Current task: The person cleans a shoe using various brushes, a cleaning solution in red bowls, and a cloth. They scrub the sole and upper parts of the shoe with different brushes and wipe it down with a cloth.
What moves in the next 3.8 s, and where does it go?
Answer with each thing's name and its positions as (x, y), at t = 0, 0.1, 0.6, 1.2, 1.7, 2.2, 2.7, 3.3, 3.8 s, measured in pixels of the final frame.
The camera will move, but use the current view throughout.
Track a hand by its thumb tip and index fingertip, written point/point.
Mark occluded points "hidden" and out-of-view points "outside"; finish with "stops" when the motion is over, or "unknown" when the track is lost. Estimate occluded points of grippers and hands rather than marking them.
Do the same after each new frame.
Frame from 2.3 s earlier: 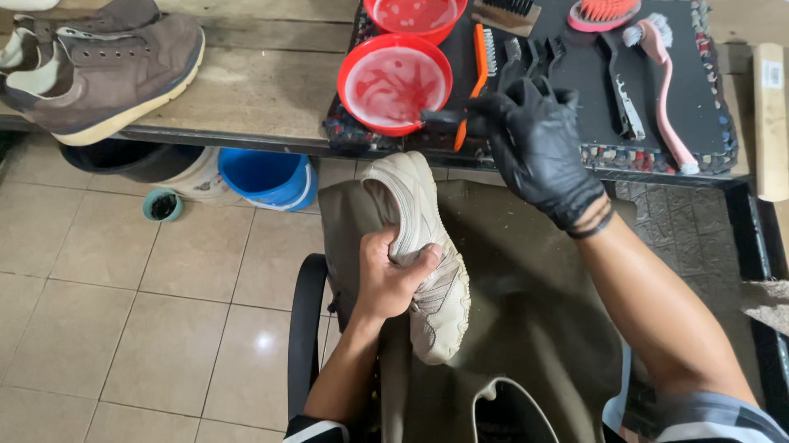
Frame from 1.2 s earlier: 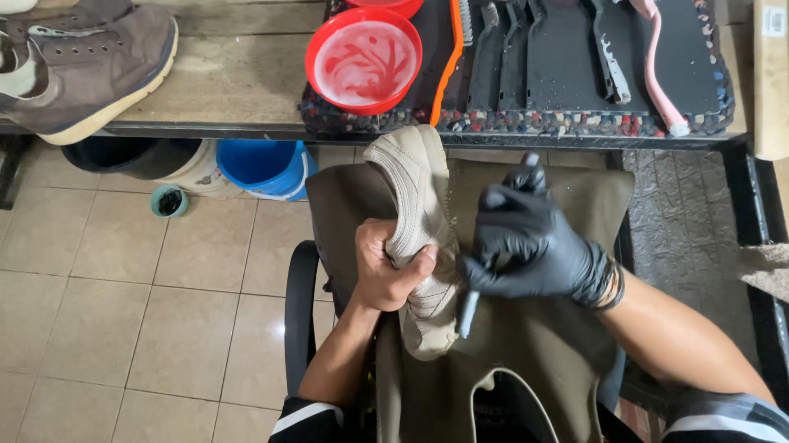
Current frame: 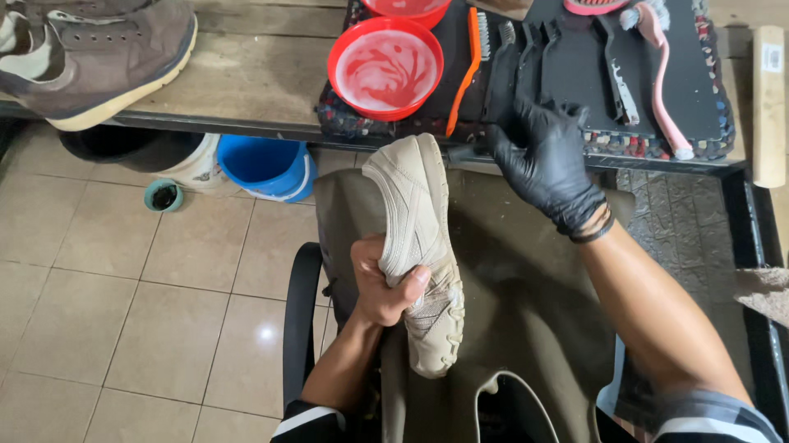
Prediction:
beige sneaker: (422, 250) (416, 249) (403, 240) (441, 252) (439, 254) (439, 252) (424, 247) (406, 236) (423, 234)
small black brush: (493, 145) (481, 95) (483, 119) (504, 271) (518, 229) (503, 267) (464, 79) (455, 72) (495, 272)
left hand: (430, 271)/(397, 285) (419, 264)/(382, 283) (415, 260)/(373, 284) (456, 288)/(415, 302) (451, 289)/(412, 302) (454, 287)/(418, 299) (432, 272)/(389, 293) (411, 233)/(388, 268) (433, 229)/(418, 254)
right hand: (501, 125)/(509, 132) (493, 105)/(495, 76) (497, 105)/(496, 110) (491, 233)/(517, 261) (509, 200)/(528, 226) (487, 229)/(513, 261) (478, 92)/(478, 69) (480, 96)/(465, 76) (476, 243)/(510, 261)

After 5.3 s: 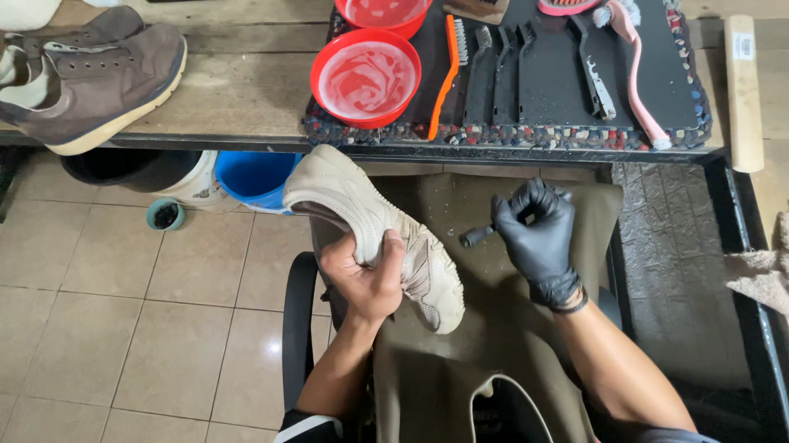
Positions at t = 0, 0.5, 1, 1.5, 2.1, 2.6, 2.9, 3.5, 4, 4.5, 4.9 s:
small black brush: (503, 224) (493, 233) (498, 239) (507, 237) (507, 219) (494, 233) (491, 249) (495, 221) (494, 229) (501, 229) (491, 241)
left hand: (390, 230)/(390, 260) (388, 231)/(389, 259) (397, 236)/(392, 266) (396, 237)/(390, 270) (388, 244)/(384, 277) (394, 249)/(387, 284) (396, 254)/(383, 284) (396, 254)/(383, 282) (392, 248)/(384, 282) (398, 255)/(389, 293) (400, 253)/(396, 287)
right hand: (496, 197)/(511, 224) (481, 204)/(500, 233) (487, 207)/(503, 239) (495, 206)/(516, 238) (501, 194)/(514, 218) (477, 202)/(499, 232) (474, 210)/(494, 239) (480, 193)/(498, 220) (478, 199)/(495, 228) (503, 195)/(516, 231) (498, 204)/(509, 241)

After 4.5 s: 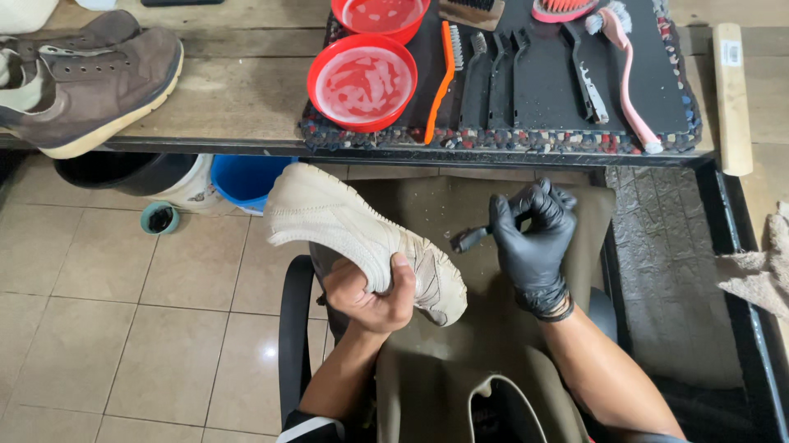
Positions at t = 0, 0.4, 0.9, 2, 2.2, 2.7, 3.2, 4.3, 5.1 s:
beige sneaker: (370, 240) (373, 239) (366, 242) (435, 211) (461, 220) (467, 221) (506, 218) (438, 226) (441, 250)
small black brush: (496, 226) (486, 239) (487, 216) (577, 189) (602, 165) (600, 146) (631, 124) (428, 5) (421, 55)
left hand: (393, 254)/(386, 291) (396, 252)/(392, 285) (383, 249)/(381, 281) (469, 256)/(451, 222) (519, 325)/(500, 236) (524, 348)/(500, 247) (447, 296)/(417, 241) (430, 247)/(436, 210) (430, 262)/(441, 223)
right hand: (498, 193)/(510, 228) (493, 202)/(504, 238) (482, 188)/(500, 216) (537, 206)/(540, 179) (545, 194)/(590, 146) (538, 177)/(563, 145) (541, 215)/(590, 158) (440, 10)/outside (450, 65)/(426, 41)

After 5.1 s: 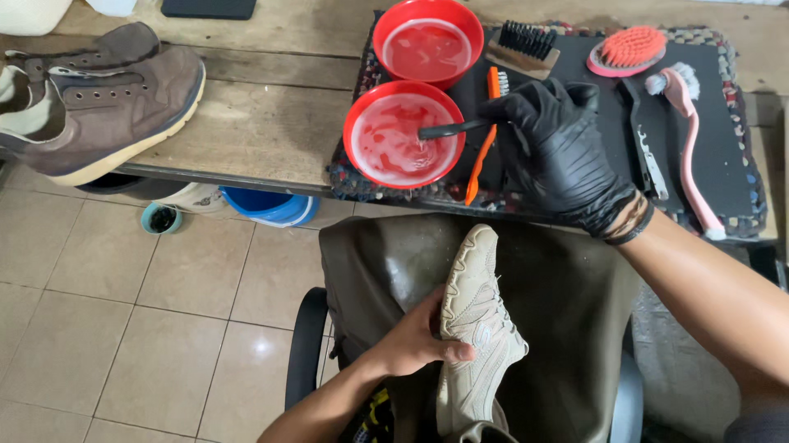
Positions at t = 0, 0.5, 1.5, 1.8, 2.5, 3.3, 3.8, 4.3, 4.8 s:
beige sneaker: (478, 332) (509, 403) (511, 385) stops
small black brush: (478, 123) (600, 250) (549, 313) (547, 311) (544, 308) (564, 285) (565, 270) (552, 308) (539, 350)
left hand: (470, 354)/(477, 294) outside/(487, 359) (524, 436)/(486, 346) (522, 436)/(486, 348) (519, 436)/(486, 349) (521, 441)/(494, 352) (520, 432)/(488, 348) (518, 424)/(486, 350) (519, 422)/(485, 356)
right hand: (509, 138)/(486, 109) (606, 210)/(636, 239) (538, 275)/(572, 299) (538, 280)/(575, 298) (535, 275)/(567, 291) (563, 249)/(590, 277) (565, 230)/(596, 256) (545, 271)/(583, 293) (521, 313)/(564, 334)

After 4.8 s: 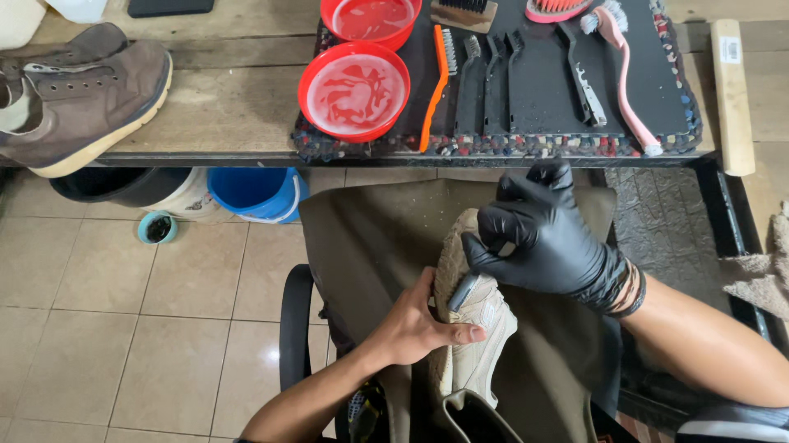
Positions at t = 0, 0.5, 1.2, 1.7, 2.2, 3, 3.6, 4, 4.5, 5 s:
beige sneaker: (473, 311) (474, 311) (475, 310) (475, 308) (475, 311) (477, 312) (476, 309) (482, 309) (483, 304) (460, 275)
small black brush: (486, 261) (485, 259) (497, 224) (493, 241) (504, 216) (514, 206) (552, 161) (558, 99) (549, 64) (558, 82)
beige cloth: (761, 271) (761, 271) (761, 271) (761, 271) (761, 271) (761, 271) (761, 271) (761, 271) (761, 271) outside
left hand: (479, 334)/(452, 292) (478, 334)/(454, 294) (479, 335)/(457, 287) (480, 336)/(458, 291) (482, 341)/(459, 290) (483, 344)/(464, 281) (481, 340)/(461, 284) (482, 348)/(471, 284) (480, 359)/(472, 277) (467, 314)/(446, 251)
right hand: (466, 230)/(506, 243) (465, 226)/(498, 242) (485, 201)/(516, 208) (477, 216)/(513, 224) (499, 184)/(530, 204) (508, 172)/(535, 194) (547, 139)/(566, 151) (570, 120)/(561, 100) (547, 75)/(543, 64) outside

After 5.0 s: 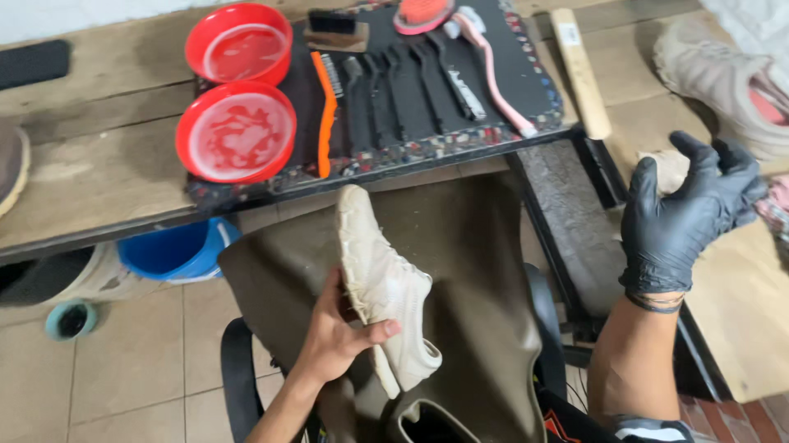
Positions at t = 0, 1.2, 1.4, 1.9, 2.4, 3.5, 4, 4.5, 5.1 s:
beige sneaker: (382, 289) (368, 237) (381, 259) (372, 256) (371, 249) (380, 244) (360, 239) (375, 265) (392, 262)
beige cloth: (666, 172) (379, 267) (381, 255) (377, 223) (380, 197) (422, 204) (382, 267) (388, 228) (406, 215)
left hand: (395, 326)/(366, 269) (389, 288)/(355, 244) (422, 298)/(364, 245) (399, 292)/(339, 240) (395, 289)/(332, 236) (404, 294)/(342, 236) (354, 265)/(342, 235) (415, 304)/(360, 240) (423, 312)/(373, 242)
right hand: (645, 159)/(675, 136) (387, 323)/(370, 292) (390, 239)/(380, 215) (415, 210)/(411, 194) (410, 232)/(392, 203) (435, 210)/(427, 180) (381, 330)/(364, 310) (402, 231)/(393, 203) (423, 198)/(417, 173)

